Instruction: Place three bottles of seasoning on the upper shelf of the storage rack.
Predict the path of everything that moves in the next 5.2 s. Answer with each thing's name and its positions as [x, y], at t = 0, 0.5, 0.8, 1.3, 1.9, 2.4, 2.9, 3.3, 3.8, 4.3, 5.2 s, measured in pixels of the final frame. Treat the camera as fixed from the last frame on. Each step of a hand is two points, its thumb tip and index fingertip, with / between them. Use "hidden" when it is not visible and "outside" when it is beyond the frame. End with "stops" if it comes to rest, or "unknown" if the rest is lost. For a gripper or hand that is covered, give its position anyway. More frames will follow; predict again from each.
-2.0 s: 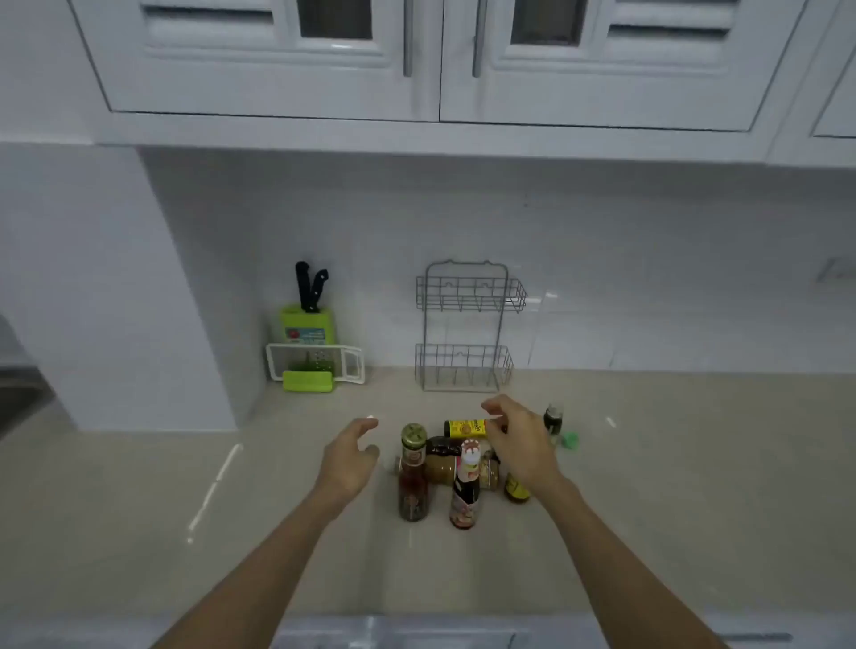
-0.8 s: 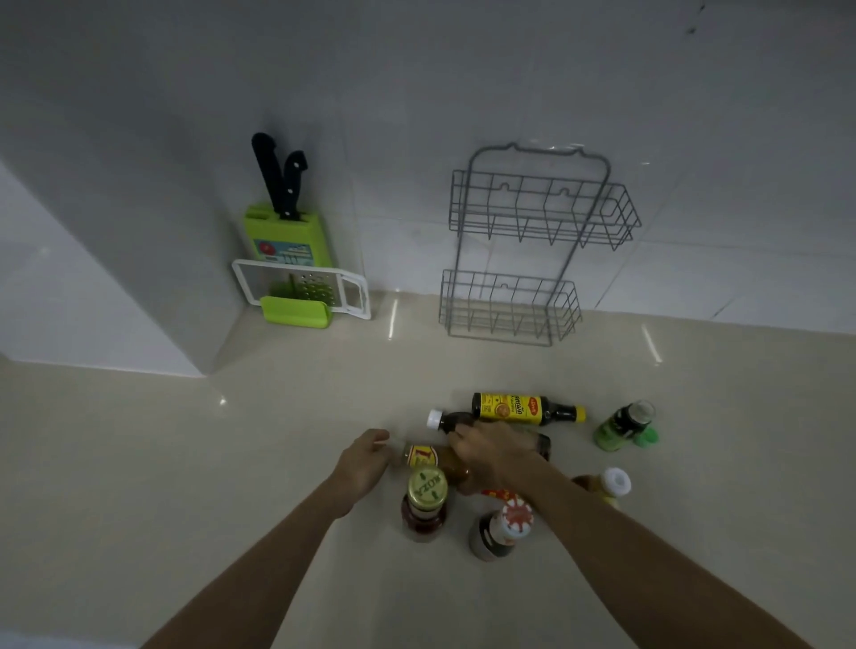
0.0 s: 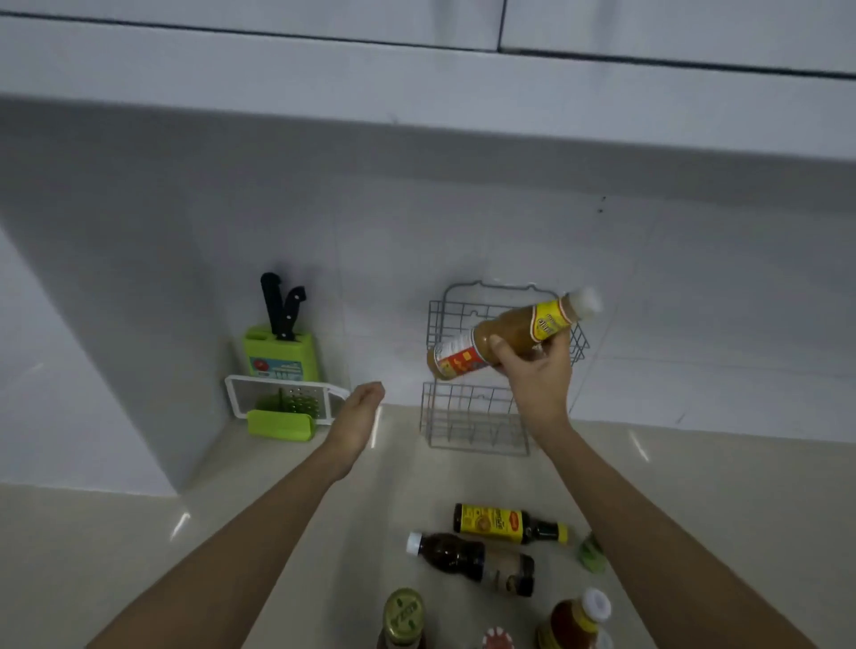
tall brown soybean paste bottle: [508, 335] [471, 280] [455, 288] stops
dark fish sauce bottle with white cap: [473, 561] [473, 561] [473, 561] [473, 561] [473, 561] [462, 556] [514, 346] [495, 288] [484, 305] stops
left hand: [381, 390]/[388, 388] [414, 313]/[423, 326] [412, 315]/[424, 330] [413, 317]/[428, 330] [379, 374]/[398, 380] [373, 394]/[395, 401] [400, 325]/[407, 330] [432, 286]/[441, 291] [430, 292]/[448, 292] [427, 387]/[436, 373] [422, 473]/[438, 463]
right hand: [491, 345]/[527, 312] [454, 282]/[480, 260] [436, 287]/[465, 264] [432, 289]/[463, 269] [438, 517]/[445, 485] [458, 573]/[457, 532] [516, 343]/[524, 316] [489, 288]/[507, 262] [471, 303]/[487, 274] [505, 395]/[506, 374] [507, 493]/[532, 483]

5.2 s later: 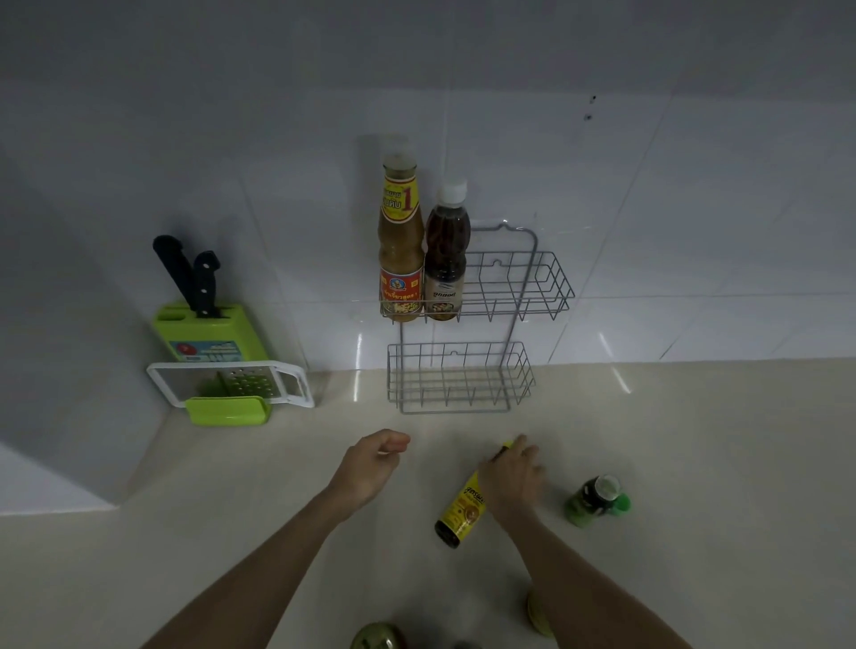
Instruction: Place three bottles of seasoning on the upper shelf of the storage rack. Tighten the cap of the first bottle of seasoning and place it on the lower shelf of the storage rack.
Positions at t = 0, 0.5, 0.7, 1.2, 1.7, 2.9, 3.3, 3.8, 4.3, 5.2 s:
Maggi bottle with yellow cap: [475, 498] [488, 426] [517, 326] [484, 257] stops
red sauce bottle with gold cap: [377, 638] hidden hidden hidden hidden [373, 635] [345, 599] [360, 642] outside [353, 626]
left hand: [392, 458]/[409, 444] [385, 418]/[389, 392] [390, 362]/[373, 326] [424, 320]/[387, 248] [422, 316]/[376, 260] [405, 615]/[394, 595] [377, 587]/[383, 577] [384, 629]/[390, 612] [394, 630]/[398, 615] [395, 590]/[386, 581]
right hand: [488, 463]/[514, 448] [469, 422]/[501, 416] [485, 326]/[533, 310] [457, 275]/[486, 237] [448, 297]/[502, 228] [371, 607]/[376, 568] [347, 541]/[327, 480] [384, 544]/[334, 505] [341, 506]/[353, 486] [381, 487]/[380, 464]

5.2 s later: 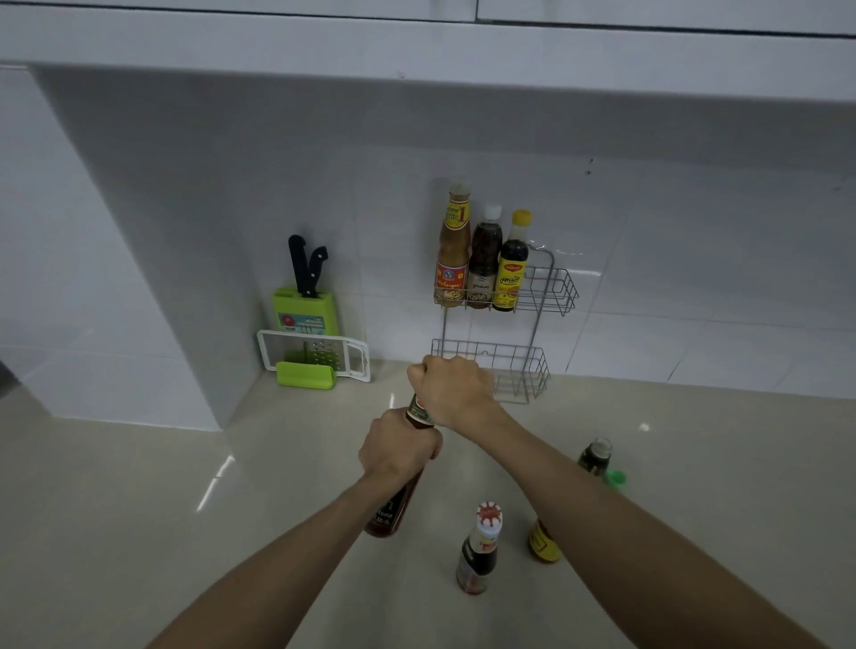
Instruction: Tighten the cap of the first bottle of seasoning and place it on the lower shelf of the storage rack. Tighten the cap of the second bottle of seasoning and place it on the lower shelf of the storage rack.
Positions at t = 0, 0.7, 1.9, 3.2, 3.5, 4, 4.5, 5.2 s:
red sauce bottle with gold cap: [404, 466] [430, 378] [451, 339] [446, 345] stops
dark oyster sauce bottle with red-white cap: [480, 550] [480, 550] [480, 550] [480, 550] [478, 544] [446, 467] [434, 453] [440, 447]
left hand: [433, 449]/[428, 445] [448, 442]/[437, 408] [430, 389]/[432, 360] [457, 552]/[486, 498] [496, 555]/[494, 536] [464, 466]/[468, 463] [464, 445]/[462, 447] [462, 445]/[461, 444]
right hand: [431, 380]/[430, 373] [410, 310]/[435, 326] [441, 347]/[454, 337] [473, 427]/[457, 418] [461, 446]/[476, 461] [472, 392]/[450, 383] [443, 379]/[479, 375] [442, 379]/[461, 366]

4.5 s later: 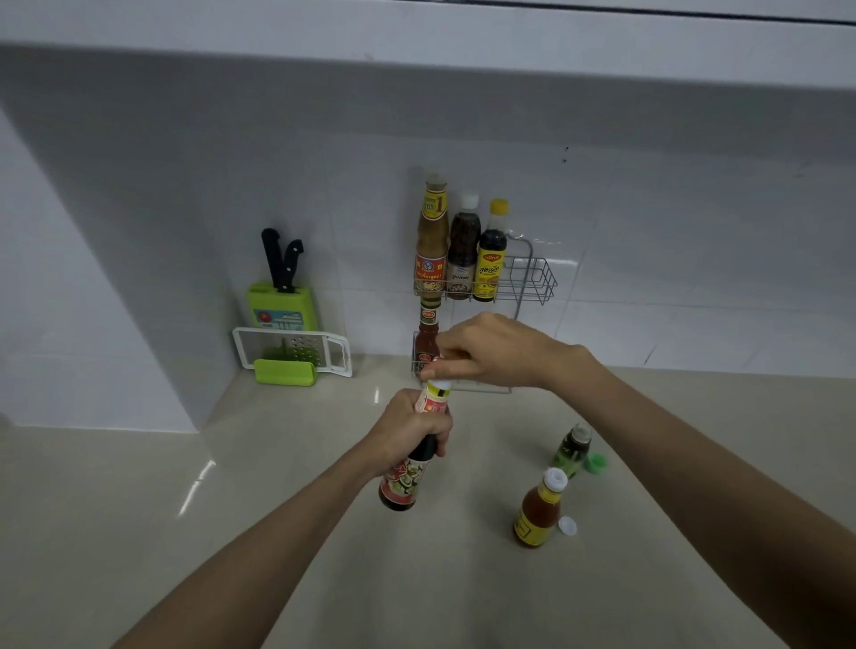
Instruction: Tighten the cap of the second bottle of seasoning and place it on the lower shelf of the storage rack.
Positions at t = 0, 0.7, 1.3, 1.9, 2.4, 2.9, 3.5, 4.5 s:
dark oyster sauce bottle with red-white cap: [416, 446] [421, 439] [414, 445] [405, 463] [417, 453] [405, 440] [446, 402] [461, 333]
left hand: [446, 436]/[444, 439] [444, 436]/[443, 435] [437, 443]/[439, 443] [432, 467]/[434, 467] [445, 441]/[442, 448] [434, 415]/[428, 425] [459, 469]/[452, 435] [430, 363]/[413, 330]
right hand: [423, 371]/[459, 365] [422, 371]/[441, 357] [423, 363]/[438, 353] [412, 386]/[438, 384] [407, 370]/[425, 365] [420, 363]/[447, 386] [425, 326]/[445, 342] [450, 345]/[461, 331]

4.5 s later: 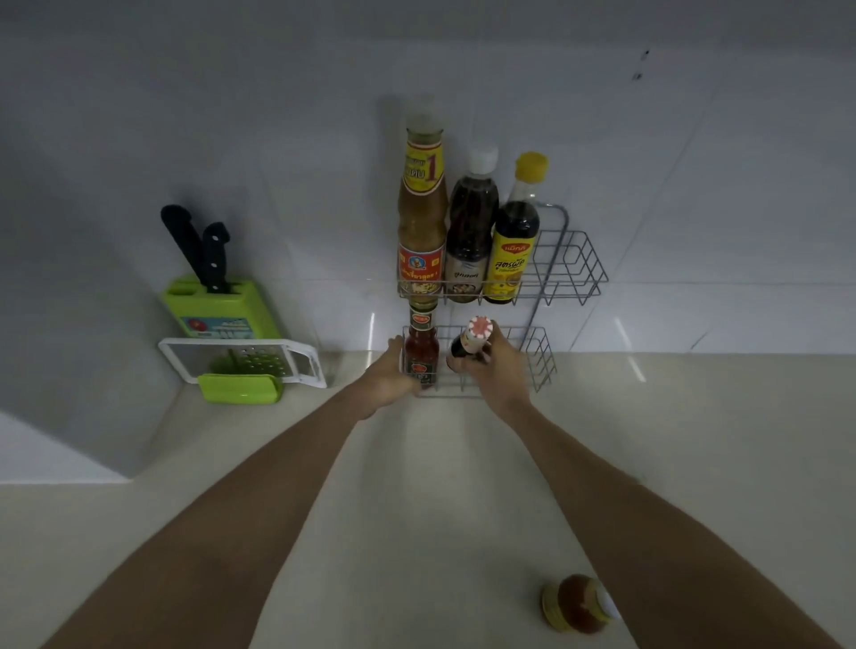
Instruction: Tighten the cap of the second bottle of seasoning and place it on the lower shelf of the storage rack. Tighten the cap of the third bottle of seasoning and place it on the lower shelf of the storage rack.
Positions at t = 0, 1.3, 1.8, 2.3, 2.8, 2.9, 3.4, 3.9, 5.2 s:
orange chili sauce bottle with yellow label: [578, 604] [578, 604] [578, 604] [583, 600] [566, 614] [556, 606] [535, 612] outside outside
small white bottle cap: [611, 603] [611, 603] [611, 603] [620, 580] [632, 551] [638, 540] [593, 548] [600, 586] hidden
left hand: [427, 389]/[402, 335] [431, 385]/[419, 338] [501, 523]/[508, 457] [602, 641]/[594, 587] [604, 648]/[583, 606] [595, 630]/[571, 594] [582, 626]/[577, 596] outside outside
right hand: [454, 363]/[467, 342] [459, 372]/[477, 334] [591, 441]/[568, 413] [622, 626]/[583, 577] [633, 555]/[629, 544] [644, 544]/[629, 519] [597, 552]/[582, 520] [624, 579]/[575, 547] [550, 541]/[571, 552]

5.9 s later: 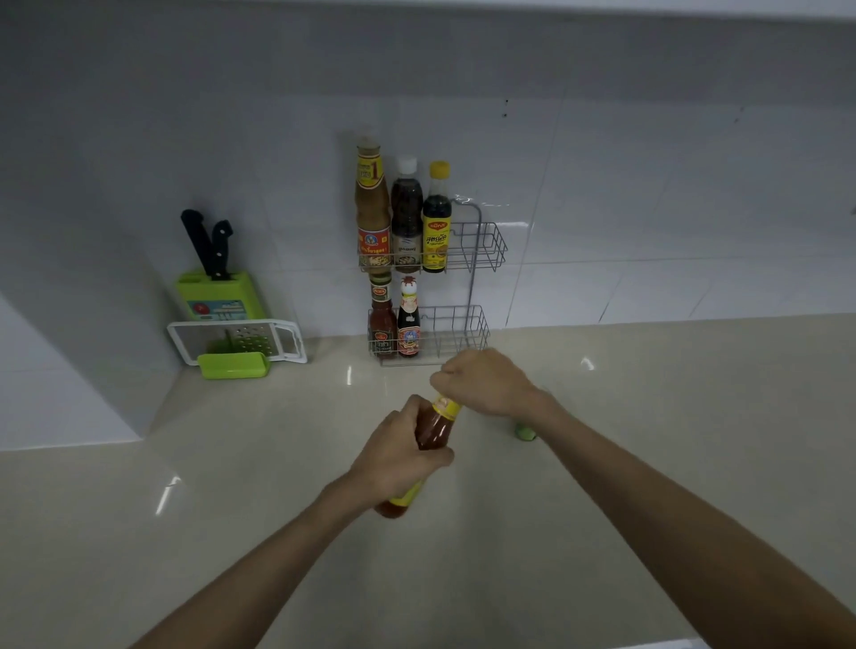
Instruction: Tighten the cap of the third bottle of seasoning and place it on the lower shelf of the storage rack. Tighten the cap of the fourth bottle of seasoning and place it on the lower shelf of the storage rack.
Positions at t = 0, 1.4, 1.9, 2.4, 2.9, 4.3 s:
orange chili sauce bottle with yellow label: [420, 452] [438, 310] [431, 318] stops
small dark bottle with green label: [526, 430] [526, 430] [526, 430] [526, 430] [526, 430] [460, 411]
small green bottle cap: hidden hidden hidden hidden [556, 407] [492, 367]
left hand: [453, 454]/[437, 428] [424, 329]/[409, 305] [423, 340]/[408, 309] [418, 344]/[403, 314] [512, 421]/[507, 381] [483, 417]/[486, 401]
right hand: [435, 377]/[463, 391] [430, 321]/[437, 301] [428, 327]/[435, 306] [441, 325]/[448, 300] [561, 417]/[544, 396] [486, 392]/[474, 367]

